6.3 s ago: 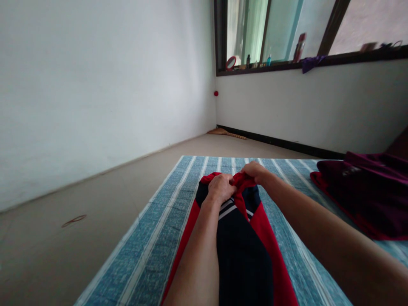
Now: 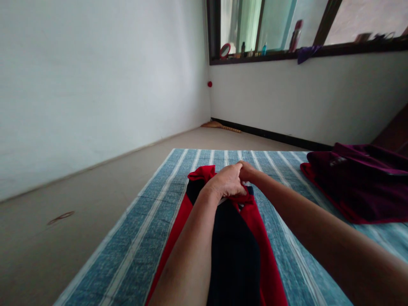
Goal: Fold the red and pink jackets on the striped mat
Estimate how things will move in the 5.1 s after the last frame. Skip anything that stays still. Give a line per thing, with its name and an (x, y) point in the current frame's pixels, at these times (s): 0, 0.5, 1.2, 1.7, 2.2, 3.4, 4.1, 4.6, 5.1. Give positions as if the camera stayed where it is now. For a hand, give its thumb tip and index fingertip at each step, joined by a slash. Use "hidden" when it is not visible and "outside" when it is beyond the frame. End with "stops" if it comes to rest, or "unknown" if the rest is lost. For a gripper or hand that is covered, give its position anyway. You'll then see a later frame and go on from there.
right hand: (230, 174)/(232, 176) (227, 185)/(233, 185) (212, 175)/(216, 178) (213, 181)/(211, 182) (209, 187)/(210, 185) (230, 188)/(227, 192) (230, 194)/(225, 198) (211, 171)/(212, 170) (211, 171)/(215, 170)

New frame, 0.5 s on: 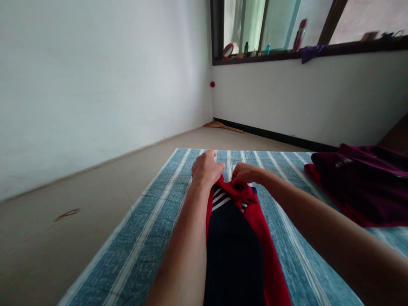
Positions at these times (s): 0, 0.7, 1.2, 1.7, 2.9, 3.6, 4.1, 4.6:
left hand: (222, 166)/(218, 156) (202, 172)/(205, 170) (204, 172)/(203, 169) (205, 172)/(204, 172) (205, 173)/(202, 169) (206, 182)/(208, 176) (203, 179)/(205, 174) (198, 171)/(201, 171)
right hand: (230, 184)/(236, 185) (216, 174)/(219, 178) (216, 180)/(214, 181) (212, 186)/(213, 184) (233, 187)/(230, 191) (233, 193)/(228, 197) (214, 171)/(215, 169) (214, 170)/(218, 169)

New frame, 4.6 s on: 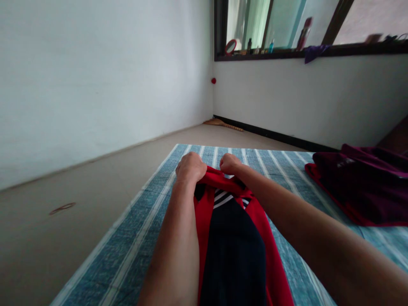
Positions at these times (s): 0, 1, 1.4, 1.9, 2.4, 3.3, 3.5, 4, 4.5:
red and navy jacket: (231, 236) (232, 238) (233, 237) (233, 233) (234, 231) (235, 229) (234, 233) stops
left hand: (200, 167)/(203, 167) (209, 155)/(205, 171) (215, 165)/(210, 169) (206, 166)/(201, 162) (206, 162)/(203, 156) (207, 161)/(204, 156) (205, 168)/(205, 165) (204, 166)/(201, 162) (204, 163)/(201, 159)
right hand: (215, 167)/(219, 166) (211, 171)/(215, 174) (223, 185)/(216, 169) (234, 163)/(234, 164) (243, 166)/(241, 162) (244, 164)/(241, 158) (241, 164)/(241, 162) (240, 170)/(240, 166) (226, 185)/(228, 181)

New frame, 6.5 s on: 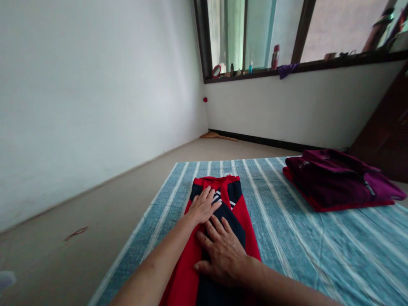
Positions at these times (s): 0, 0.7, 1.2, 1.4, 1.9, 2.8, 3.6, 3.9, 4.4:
left hand: (219, 203)/(215, 191) (229, 202)/(231, 193) (233, 201)/(232, 190) (232, 197)/(229, 186) outside/(207, 276) outside outside outside outside
right hand: (188, 272)/(196, 234) (193, 271)/(195, 228) (195, 270)/(197, 232) (196, 269)/(198, 235) outside/(202, 261) outside unknown

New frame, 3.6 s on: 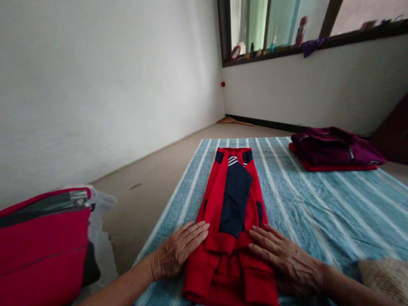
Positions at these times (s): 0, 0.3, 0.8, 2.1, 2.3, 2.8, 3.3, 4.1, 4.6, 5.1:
red and navy jacket: (232, 218) (232, 218) (232, 218) (244, 208) (244, 208) (244, 206) stops
left hand: (193, 251)/(210, 236) (195, 245)/(212, 235) (201, 250)/(218, 238) (222, 223)/(229, 225) (223, 212)/(227, 215) (224, 209)/(223, 208) (223, 205)/(222, 203) unknown
right hand: (267, 281)/(247, 247) (266, 258)/(249, 244) (255, 262)/(237, 242) unknown

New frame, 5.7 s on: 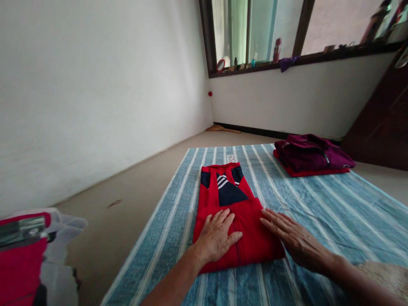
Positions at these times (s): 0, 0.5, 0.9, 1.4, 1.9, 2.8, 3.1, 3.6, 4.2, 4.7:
red and navy jacket: (231, 218) (231, 218) (231, 218) (231, 218) (231, 218) (227, 211) (222, 195) (219, 179) stops
left hand: (241, 233)/(234, 216) (230, 233)/(228, 213) (188, 234)/(207, 222) (192, 233)/(210, 217) (194, 237)/(210, 218) (199, 237)/(204, 209) (201, 217)/(206, 207) (204, 174)/(206, 179) (207, 175)/(207, 177) (204, 171)/(200, 168)
right hand: (281, 236)/(260, 223) (269, 235)/(252, 216) (272, 234)/(252, 217) (274, 240)/(253, 217) (271, 244)/(254, 218) (264, 213)/(250, 200) (255, 186)/(257, 201) (234, 166)/(237, 172) (236, 172)/(235, 171) (237, 166)/(240, 167)

